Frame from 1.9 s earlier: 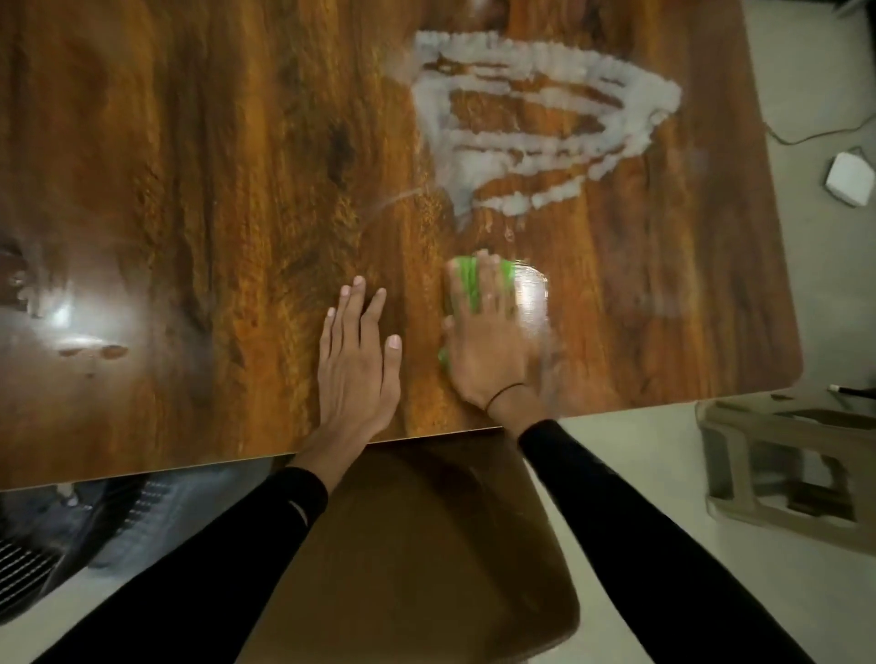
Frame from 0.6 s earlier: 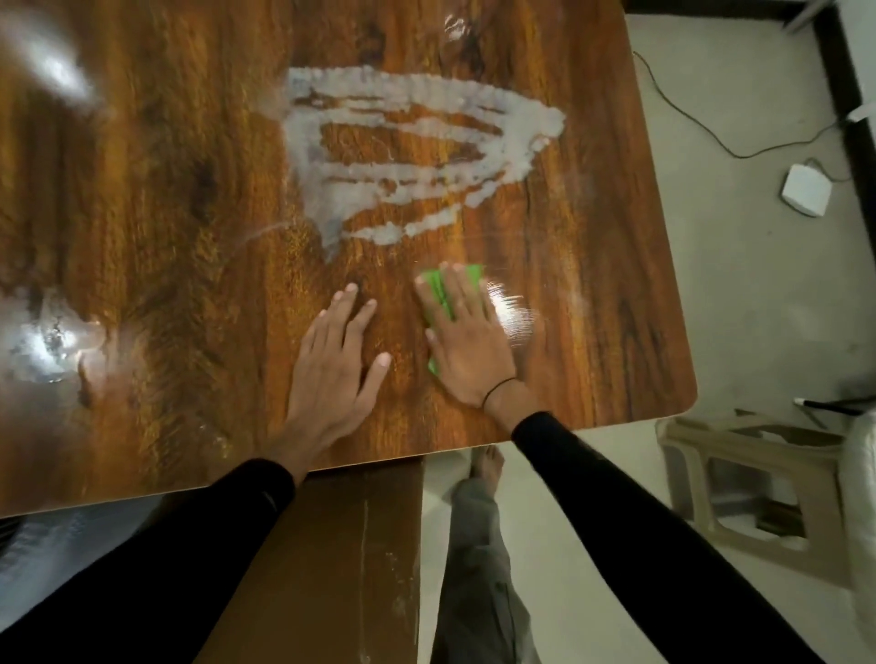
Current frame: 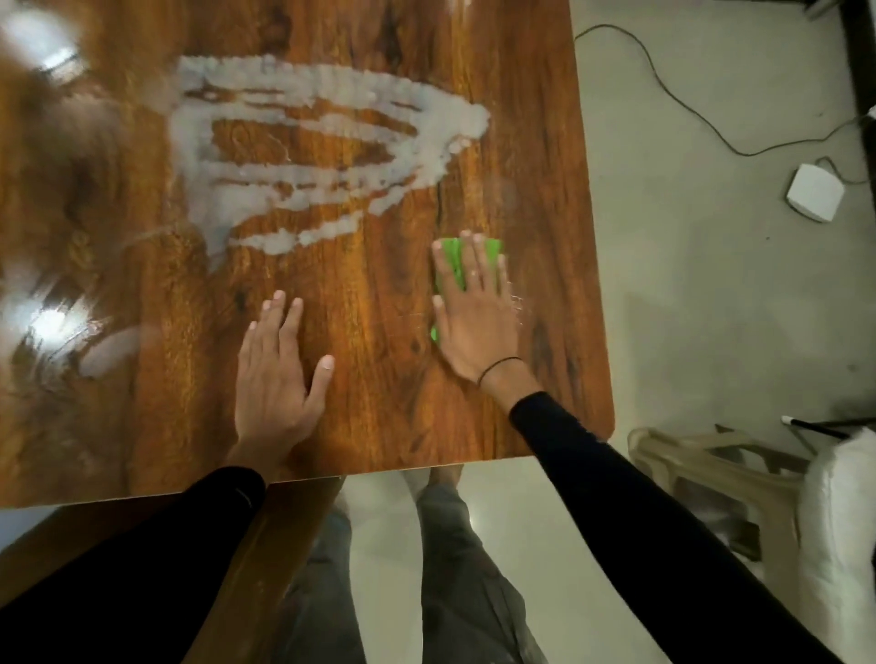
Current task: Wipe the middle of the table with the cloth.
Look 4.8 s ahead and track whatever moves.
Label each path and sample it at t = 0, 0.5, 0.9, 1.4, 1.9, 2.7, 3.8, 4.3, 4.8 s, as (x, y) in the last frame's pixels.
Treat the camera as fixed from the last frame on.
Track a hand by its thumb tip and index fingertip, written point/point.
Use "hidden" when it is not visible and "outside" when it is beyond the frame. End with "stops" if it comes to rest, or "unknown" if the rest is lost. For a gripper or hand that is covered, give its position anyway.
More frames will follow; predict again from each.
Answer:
green cloth: (468, 283) (575, 320) (477, 359) (509, 315) (522, 218) (407, 315) (348, 290) (256, 183) (85, 228)
left hand: (324, 349)/(290, 299) (328, 350)/(289, 299) (317, 344)/(264, 301) (321, 347)/(269, 302) (319, 347)/(265, 302) (315, 344)/(263, 302) (230, 324)/(143, 301) (202, 321)/(125, 311) (164, 323)/(88, 335)
right hand: (441, 291)/(448, 237) (555, 327)/(563, 279) (457, 372)/(450, 320) (484, 323)/(493, 272) (498, 224)/(509, 176) (379, 321)/(393, 268) (332, 316)/(305, 262) (243, 209)/(213, 152) (76, 257)/(4, 230)

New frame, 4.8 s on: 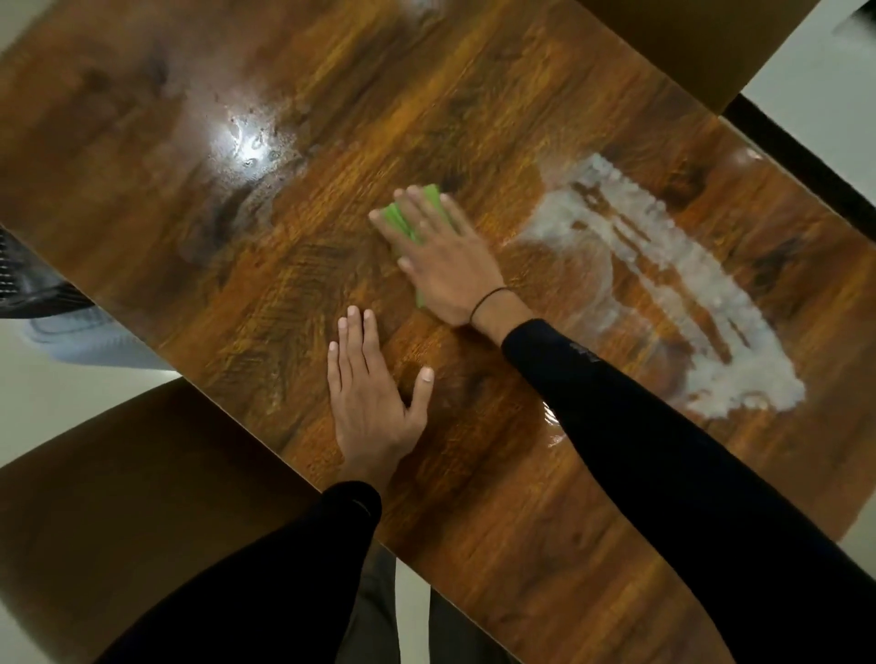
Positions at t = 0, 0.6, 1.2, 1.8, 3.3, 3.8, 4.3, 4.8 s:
green cloth: (428, 238) (462, 225) (520, 274) (651, 273) (576, 487) (386, 443) (552, 349) (377, 294)
left hand: (421, 359)/(360, 316) (425, 361)/(371, 316) (478, 304)/(452, 255) (488, 307)/(459, 252) (480, 305)/(459, 255) (337, 258)/(383, 262) (282, 312)/(311, 311) (289, 336)/(295, 343)
right hand: (403, 253)/(379, 200) (432, 236)/(416, 183) (486, 281)/(487, 227) (632, 254)/(672, 218) (544, 483)/(563, 431) (375, 478)/(329, 441) (529, 343)/(552, 295) (351, 305)/(328, 255)

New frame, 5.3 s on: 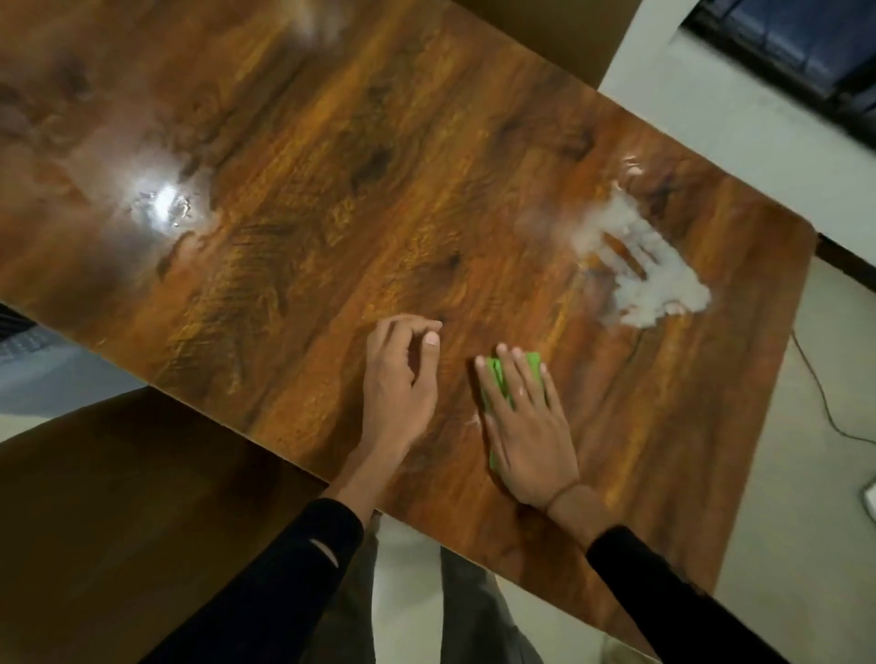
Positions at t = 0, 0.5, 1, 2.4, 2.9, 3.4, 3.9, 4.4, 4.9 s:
green cloth: (517, 400) (572, 337) (637, 363) (693, 492) (750, 406) (651, 289) (586, 334) (633, 298) (554, 242)
left hand: (428, 332)/(440, 329) (506, 333)/(500, 308) (512, 351)/(495, 324) (529, 358)/(505, 329) (610, 384)/(570, 354) (616, 388)/(562, 356) (617, 382)/(546, 354) (608, 381)/(542, 355) (605, 382)/(542, 356)
right hand: (488, 408)/(489, 354) (541, 349)/(532, 300) (611, 369)/(598, 321) (677, 510)/(652, 472) (718, 405)/(735, 357) (629, 302)/(615, 258) (572, 361)/(543, 326) (612, 316)/(593, 270) (553, 260)/(518, 229)

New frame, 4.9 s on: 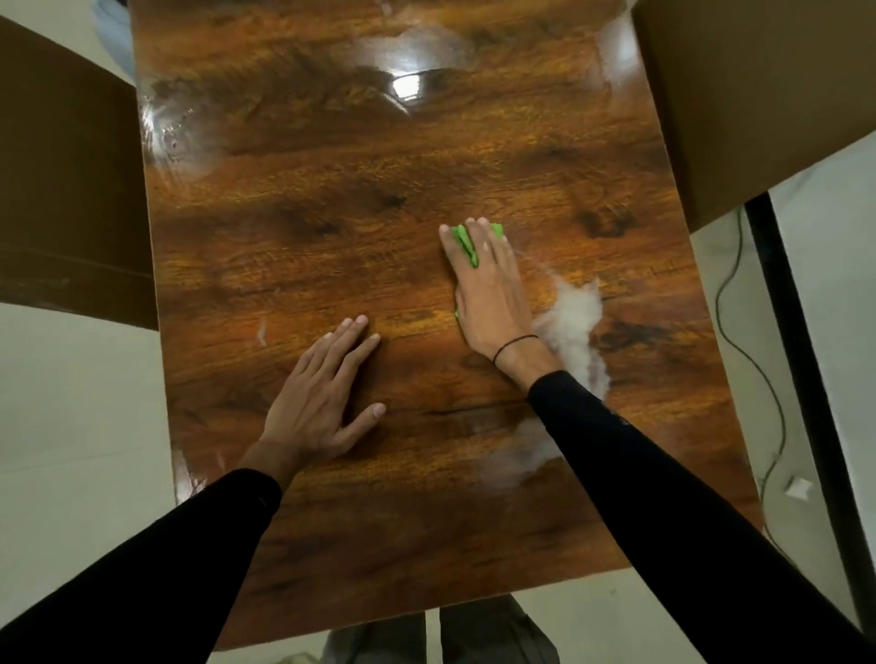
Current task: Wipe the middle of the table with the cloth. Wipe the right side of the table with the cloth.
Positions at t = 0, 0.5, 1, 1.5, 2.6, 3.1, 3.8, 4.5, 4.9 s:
green cloth: (479, 264) (503, 280) (420, 290) (381, 273) (523, 266) (534, 237) (569, 262) (553, 391) (512, 365)
left hand: (385, 397)/(370, 331) (384, 397)/(372, 333) (383, 396)/(372, 336) (370, 377)/(340, 314) (370, 380)/(344, 314) (423, 357)/(396, 292) (447, 350)/(418, 280) (440, 348)/(417, 281) (434, 348)/(413, 289)
right hand: (468, 280)/(451, 219) (514, 232)/(487, 238) (443, 255)/(452, 239) (373, 285)/(338, 244) (506, 261)/(531, 216) (512, 231)/(520, 184) (550, 256)/(561, 207) (532, 399)/(514, 349) (483, 385)/(462, 335)

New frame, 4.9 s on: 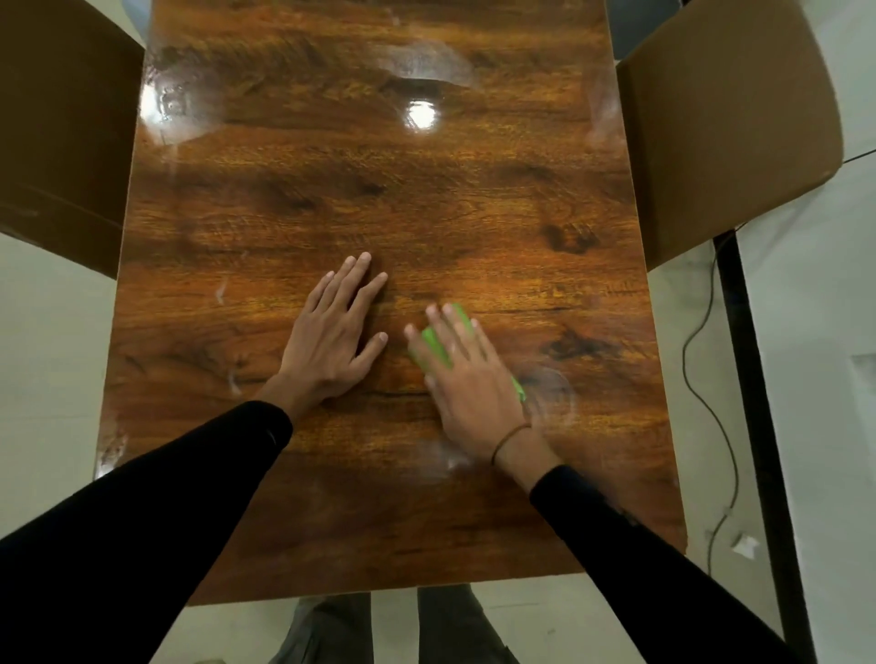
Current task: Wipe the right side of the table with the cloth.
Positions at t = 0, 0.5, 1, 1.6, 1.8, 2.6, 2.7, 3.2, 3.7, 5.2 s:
green cloth: (461, 355) (462, 347) (470, 428) (489, 493) (505, 390) (525, 337) (465, 340) (480, 349) (387, 385) (288, 253)
left hand: (388, 327)/(377, 269) (313, 432)/(280, 380) (313, 437)/(278, 382) (312, 441)/(276, 385) (311, 442)/(276, 385) (316, 443)/(278, 384) (316, 443)/(278, 384) (312, 439)/(254, 384) (307, 432)/(224, 386) (199, 467)/(98, 465)
right hand: (430, 371)/(416, 319) (441, 355)/(424, 308) (454, 442)/(425, 398) (476, 511)/(440, 465) (489, 398)/(474, 350) (502, 336)/(507, 286) (441, 341)/(438, 289) (458, 353)/(456, 304) (377, 400)/(337, 366) (273, 270)/(242, 233)

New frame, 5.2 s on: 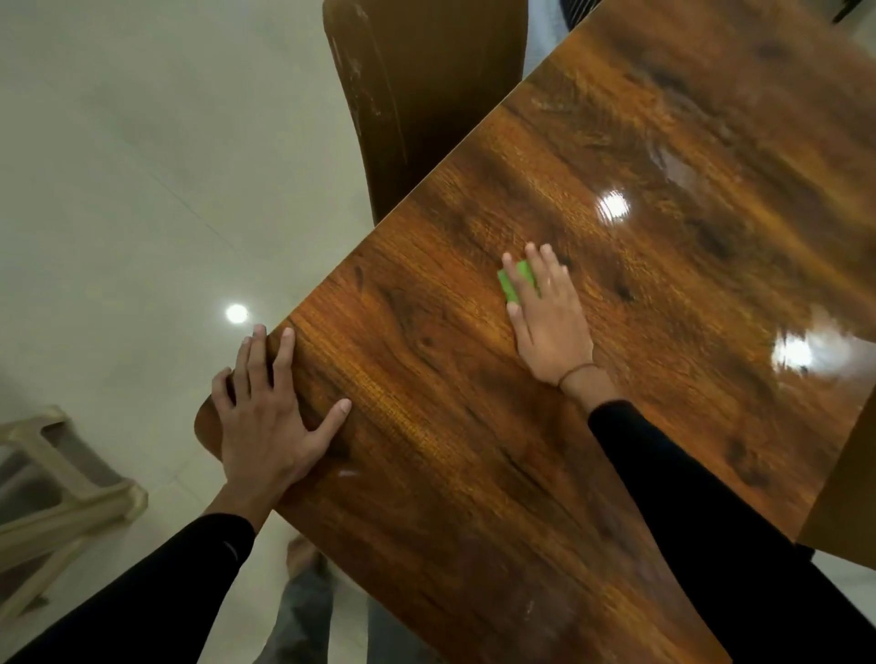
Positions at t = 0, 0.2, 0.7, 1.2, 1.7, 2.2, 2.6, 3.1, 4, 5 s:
green cloth: (534, 294) (475, 226) (473, 253) (378, 269) (504, 177) (419, 289) (550, 205) (429, 385) (434, 300) (356, 406)
left hand: (346, 397)/(281, 332) (342, 394)/(281, 331) (335, 396)/(276, 336) (320, 388)/(262, 335) (319, 386)/(265, 338) (319, 387)/(267, 339) (319, 385)/(266, 338) (322, 389)/(266, 338) (319, 392)/(267, 339) (266, 384)/(246, 349)
right hand: (511, 297)/(513, 251) (448, 227)/(451, 178) (445, 275)/(427, 228) (358, 288)/(332, 240) (478, 174)/(470, 133) (397, 303)/(370, 261) (527, 206)/(519, 165) (411, 411)/(378, 366) (408, 304)/(415, 254) (337, 428)/(306, 383)

